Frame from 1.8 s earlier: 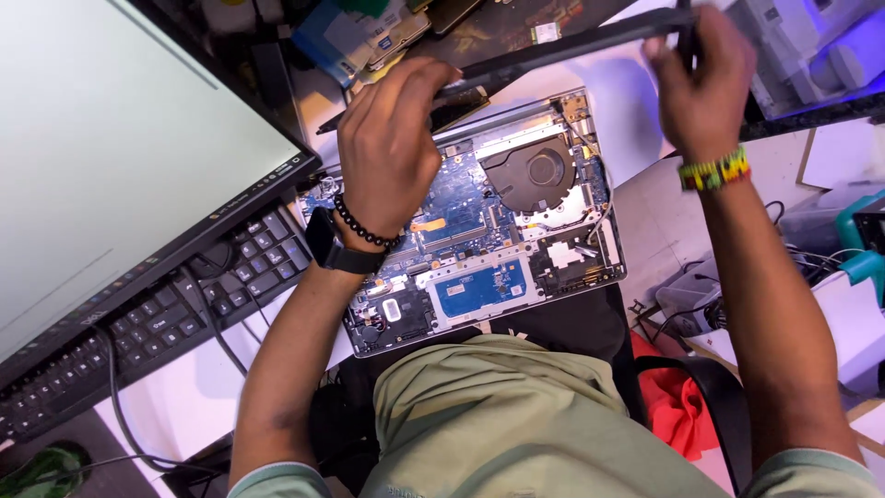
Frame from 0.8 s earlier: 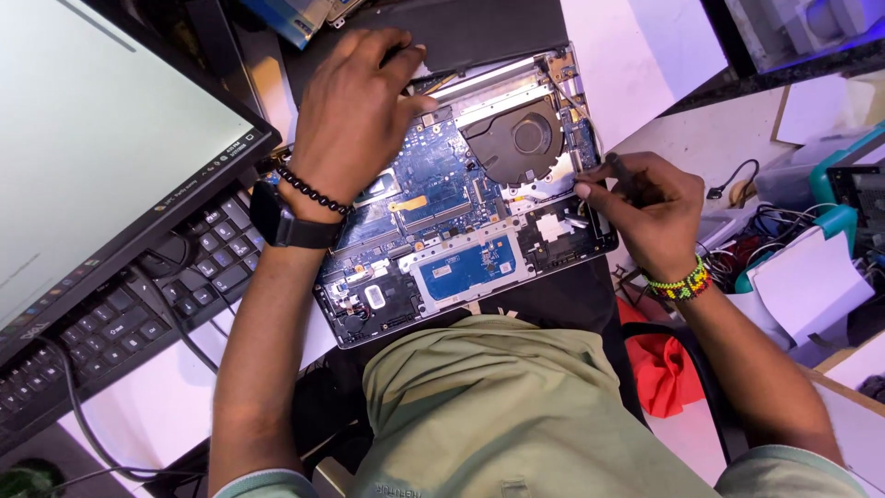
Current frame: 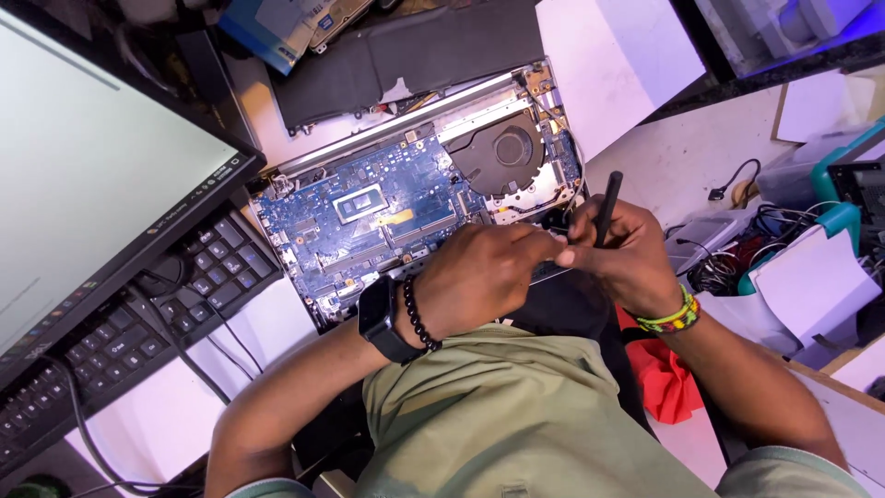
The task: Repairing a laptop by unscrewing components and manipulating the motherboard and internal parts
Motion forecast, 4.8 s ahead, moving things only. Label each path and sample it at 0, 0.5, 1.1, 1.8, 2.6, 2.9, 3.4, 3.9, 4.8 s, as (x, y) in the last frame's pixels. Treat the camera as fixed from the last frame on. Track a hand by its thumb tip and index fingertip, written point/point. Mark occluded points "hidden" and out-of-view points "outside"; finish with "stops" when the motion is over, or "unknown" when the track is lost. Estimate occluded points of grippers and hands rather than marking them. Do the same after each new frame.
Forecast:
black precision screwdriver: (606, 214) (650, 174) (634, 247) (637, 243) (650, 243) (649, 243) (663, 255) (660, 262) (631, 255)
left hand: (529, 257)/(557, 252) (508, 201)/(523, 188) (517, 248)/(537, 237) (530, 249)/(542, 239) (553, 248)/(572, 246) (536, 243)/(574, 236) (564, 244)/(580, 239) (567, 243)/(578, 234) (556, 245)/(575, 245)
right hand: (551, 254)/(574, 232) (627, 179)/(608, 183) (627, 248)/(615, 243) (637, 241)/(622, 238) (676, 241)/(645, 233) (668, 243)/(642, 236) (681, 260)/(658, 246) (671, 271)/(659, 257) (635, 254)/(622, 252)

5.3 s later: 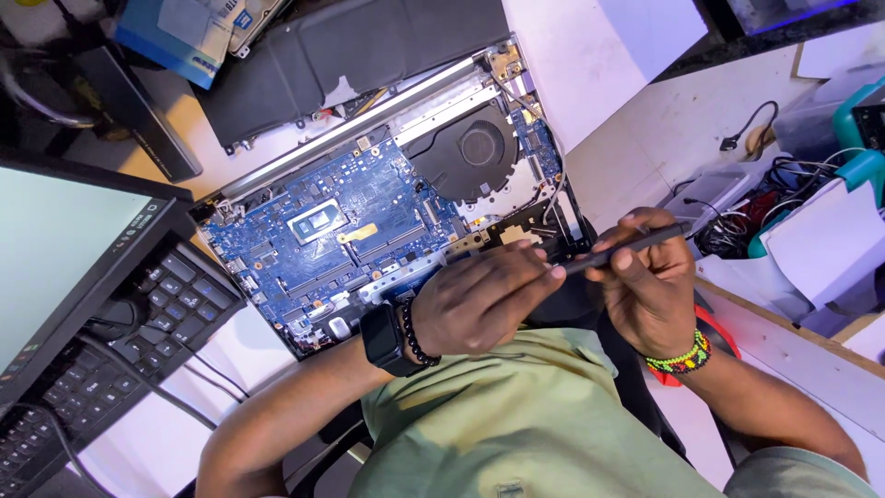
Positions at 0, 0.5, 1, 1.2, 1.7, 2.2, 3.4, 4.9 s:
black precision screwdriver: (622, 248) (661, 197) (604, 133) (591, 145) (589, 144) (583, 143) (583, 156) (582, 151)
left hand: (539, 285)/(562, 277) (560, 268)/(529, 184) (519, 222)/(514, 193) (514, 220)/(517, 190) (517, 219)/(516, 191) (516, 219)/(517, 190) (566, 143)/(604, 136) (586, 164)/(606, 126)
right hand: (620, 254)/(626, 224) (639, 206)/(668, 175) (570, 134)/(637, 81) (560, 142)/(615, 95) (560, 140)/(609, 100) (555, 140)/(600, 101) (544, 156)/(556, 155) (559, 167)/(566, 147)

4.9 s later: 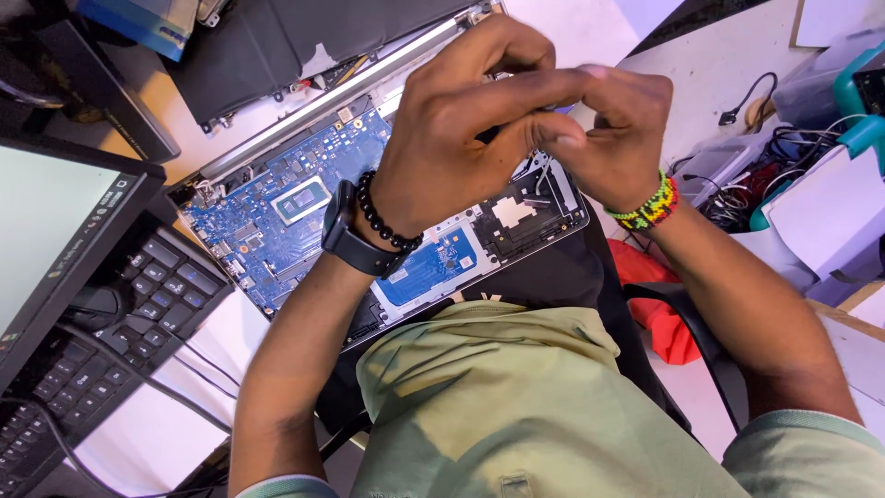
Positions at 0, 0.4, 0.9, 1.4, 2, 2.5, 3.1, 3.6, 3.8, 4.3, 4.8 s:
black precision screwdriver: (570, 105) (568, 115) (547, 107) (547, 102) (561, 130) (552, 107) (572, 80) (595, 34) (578, 44) (576, 51) (591, 57)
left hand: (573, 113)/(593, 68) (523, 100)/(588, 93) (576, 118)/(571, 82) (514, 80)/(570, 71) (585, 137)/(581, 108) (521, 105)/(569, 94) (463, 53)/(515, 7) outside outside outside (458, 78)/(466, 69)
right hand: (548, 126)/(556, 107) (545, 117)/(547, 138) (538, 134)/(550, 106) (533, 119)/(539, 123) (552, 131)/(586, 131) (536, 112)/(536, 120) (520, 90)/(557, 96) (581, 44)/(572, 65) (567, 57)/(568, 79) (562, 54)/(563, 69) (570, 73)/(570, 79)

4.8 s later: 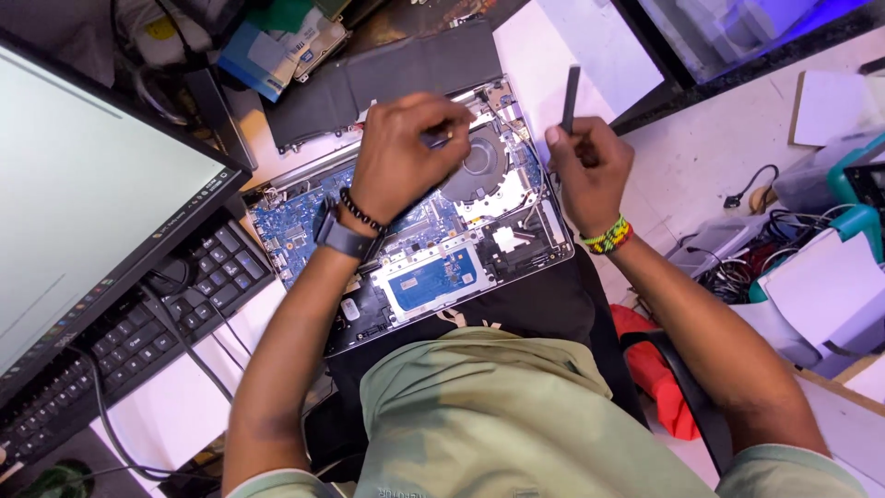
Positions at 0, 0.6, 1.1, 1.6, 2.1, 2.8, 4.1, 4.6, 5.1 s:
black precision screwdriver: (567, 122) (572, 169) (578, 187) (570, 188) (586, 107) (518, 82) (499, 104) (499, 101) (507, 99)
left hand: (467, 127)/(472, 120) (474, 157)/(478, 145) (477, 165)/(479, 148) (479, 164)/(482, 152) (469, 152)/(446, 82) (451, 146)/(460, 119) (456, 145)/(461, 120) (518, 106)/(509, 73) (490, 91)/(523, 72)
right hand: (551, 131)/(552, 136) (540, 171)/(571, 165) (540, 186)/(573, 185) (534, 188)/(564, 183) (546, 114)/(574, 101) (485, 96)/(514, 55) (490, 108)/(485, 94) (490, 107)/(501, 101) (488, 109)/(501, 110)

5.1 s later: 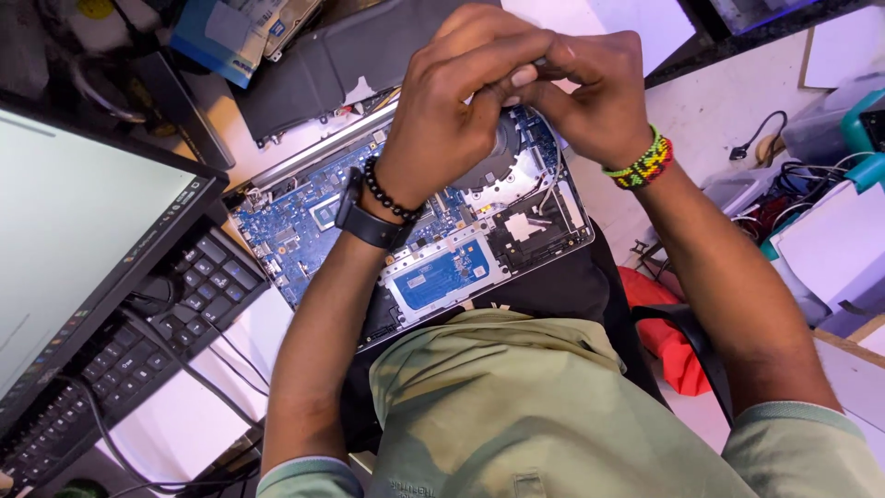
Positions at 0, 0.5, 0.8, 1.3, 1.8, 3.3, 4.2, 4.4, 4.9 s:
black precision screwdriver: (528, 72) (517, 59) (521, 65) (513, 62) (515, 47) (561, 271) (575, 256) (581, 258) (580, 264)
small blue box: (221, 39) (221, 39) (221, 39) (221, 39) (221, 39) (221, 39) (182, 38) (201, 45) (201, 30)
left hand: (512, 67)/(553, 39) (529, 65)/(540, 23) (526, 56)/(532, 23) (516, 59)/(539, 4) (541, 82)/(497, 39) outside outside outside outside
right hand: (503, 84)/(517, 82) (522, 69)/(539, 93) (507, 78)/(516, 78) (512, 65)/(511, 79) (528, 81)/(509, 69) (551, 270)/(533, 271) (573, 252)/(556, 244) (578, 255)/(557, 248) (568, 261)/(556, 253)

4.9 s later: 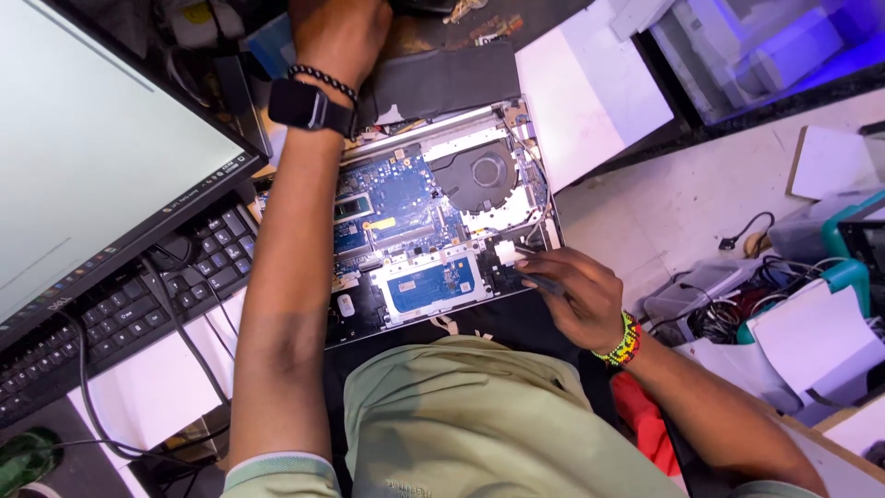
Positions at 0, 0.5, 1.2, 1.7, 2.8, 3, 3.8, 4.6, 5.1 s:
flat black laptop battery: (398, 91) (398, 91) (398, 91) (407, 91) (417, 195) (415, 201) (419, 208) (413, 205) (421, 210)
black precision screwdriver: (545, 282) (542, 283) (544, 279) (550, 271) (552, 268) (553, 264) (562, 268) (552, 268) (550, 269)
left hand: (381, 26)/(388, 21) outside/(402, 20) (472, 36)/(462, 39) (443, 137)/(417, 44) (442, 219)/(448, 205) (440, 228)/(440, 213) (330, 127)/(339, 113) (433, 214)/(429, 207) (447, 218)/(451, 216)
right hand: (535, 279)/(526, 270) (534, 279)/(526, 272) (530, 276)/(526, 269) (539, 274)/(540, 268) (537, 269)/(546, 262) (536, 265)/(547, 261) (544, 267)/(552, 264) (536, 267)/(546, 263) (532, 271)/(543, 263)

